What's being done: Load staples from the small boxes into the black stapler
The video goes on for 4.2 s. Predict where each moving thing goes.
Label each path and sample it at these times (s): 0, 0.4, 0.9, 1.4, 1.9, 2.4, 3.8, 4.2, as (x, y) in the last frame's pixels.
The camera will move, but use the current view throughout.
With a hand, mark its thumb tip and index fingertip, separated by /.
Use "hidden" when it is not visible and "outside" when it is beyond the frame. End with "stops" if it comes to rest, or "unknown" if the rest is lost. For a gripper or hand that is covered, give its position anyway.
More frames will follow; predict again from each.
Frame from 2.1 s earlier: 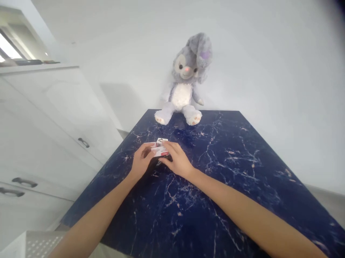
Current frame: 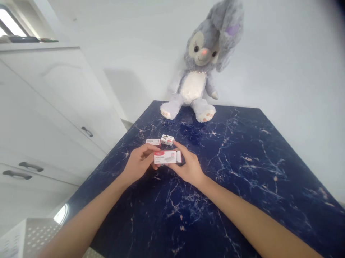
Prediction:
red and white staple box with end flap: (166, 157) (157, 150) (158, 147) (158, 150) (156, 150) (154, 144) stops
silver strip of staples: hidden hidden hidden (170, 153) (167, 169) (167, 169) (163, 169) (168, 170)
left hand: (158, 152)/(159, 150) (151, 144)/(151, 143) (148, 145)/(152, 143) (148, 145)/(151, 144) (148, 143)/(150, 141) (147, 142)/(148, 139) (154, 153)/(158, 150) (162, 155)/(166, 154)
right hand: (168, 161)/(172, 142) (169, 159)/(171, 147) (171, 160)/(168, 149) (172, 158)/(168, 150) (172, 157)/(168, 155) (170, 161)/(172, 142) (168, 172)/(169, 172) (171, 170)/(175, 174)

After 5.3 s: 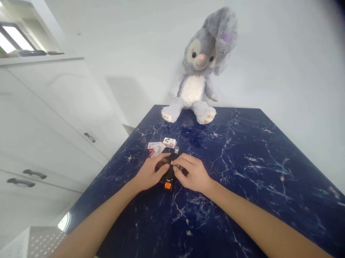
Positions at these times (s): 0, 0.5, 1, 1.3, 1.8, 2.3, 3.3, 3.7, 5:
red and white staple box with end flap: (158, 149) (158, 149) (158, 149) (158, 149) (158, 149) (158, 149) (158, 149) (160, 151) (182, 179)
black stapler with orange button: (171, 171) (174, 172) (185, 169) (190, 160) (187, 164) (190, 162) (186, 163) stops
silver strip of staples: (173, 163) (185, 162) (198, 160) (200, 163) (209, 158) (214, 155) (205, 154) (207, 152) (203, 166)
left hand: (168, 165)/(172, 155) (177, 185)/(172, 152) (187, 180)/(184, 159) (184, 172)/(191, 153) (175, 166)/(182, 156) (176, 166)/(184, 157) (171, 160)/(176, 151) (166, 159)/(169, 144) (160, 159)/(165, 150)
right hand: (177, 168)/(173, 167) (178, 165)/(174, 163) (201, 161)/(198, 159) (200, 164)/(202, 167) (209, 159)/(210, 161) (210, 157)/(207, 153) (208, 155)/(207, 155) (207, 157)/(205, 151) (208, 165)/(203, 160)

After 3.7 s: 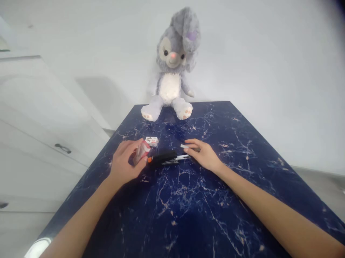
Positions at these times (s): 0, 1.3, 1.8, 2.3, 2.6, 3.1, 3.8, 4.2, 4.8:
red and white staple box with end flap: (140, 152) (164, 176) (164, 176) (166, 179) (167, 180) (163, 180) (165, 180) (166, 183) (170, 192)
red and white staple box: hidden (136, 159) (176, 192) (173, 196) stops
silver strip of staples: (184, 146) (182, 159) (189, 151) (197, 144) (196, 146) (201, 142) (180, 176) (180, 179) hidden
left hand: (147, 159)/(148, 144) (141, 161)/(145, 151) (172, 202)/(184, 200) (161, 176)/(167, 175) (164, 184)/(168, 180) (165, 184)/(170, 176) (168, 183)/(170, 172) (169, 187)/(173, 176) (169, 200)/(174, 204)
right hand: (186, 150)/(185, 146) (188, 158)/(183, 154) (195, 143)/(194, 132) (195, 144)/(195, 135) (193, 147)/(194, 138) (199, 143)/(197, 142) (183, 180)/(180, 175) (181, 184)/(178, 180) (183, 190)/(179, 184)

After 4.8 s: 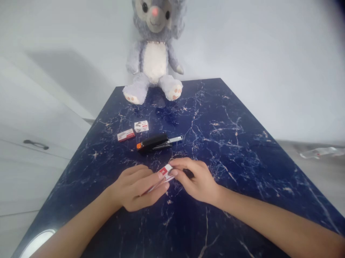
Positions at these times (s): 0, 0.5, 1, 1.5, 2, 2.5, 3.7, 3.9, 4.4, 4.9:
red and white staple box with end flap: (161, 177) (158, 168) (160, 159) (160, 168) (161, 167) (158, 165) (158, 166) (153, 162) stops
red and white staple box: (164, 179) (164, 179) (164, 179) (164, 179) (164, 179) (164, 179) (162, 180) (162, 180) (159, 184) (159, 185)
left hand: (160, 185)/(166, 188) (155, 176)/(161, 175) (157, 166)/(160, 161) (159, 167)/(162, 163) (163, 172)/(166, 159) (160, 167)/(165, 155) (152, 159)/(155, 148) (133, 145)/(133, 138) (135, 142)/(141, 141) (150, 154)/(149, 136)
right hand: (174, 172)/(170, 167) (172, 171)/(169, 173) (174, 162)/(170, 155) (172, 171)/(165, 163) (173, 164)/(167, 159) (172, 166)/(164, 159) (172, 176)/(164, 165) (168, 183)/(163, 176) (166, 191)/(159, 182) (165, 189)/(156, 180)

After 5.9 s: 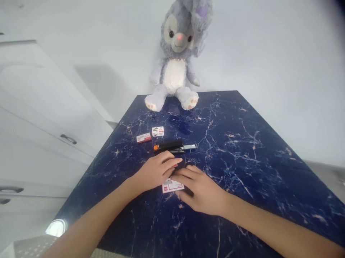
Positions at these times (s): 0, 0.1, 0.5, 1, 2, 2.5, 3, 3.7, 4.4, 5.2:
left hand: (173, 167)/(182, 161) (173, 168)/(182, 163) (174, 169)/(180, 165) (172, 165)/(179, 159) (170, 164)/(177, 159) (171, 164)/(175, 160) (171, 166)/(174, 162) (170, 167)/(174, 164) stops

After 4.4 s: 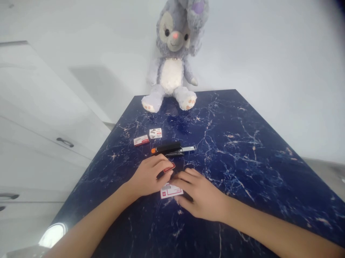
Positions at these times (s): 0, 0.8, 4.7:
left hand: (169, 171)/(172, 168) (170, 174)/(173, 170) (169, 163)/(168, 148)
right hand: (178, 196)/(169, 186) (178, 196)/(170, 189) (196, 165)/(195, 153)

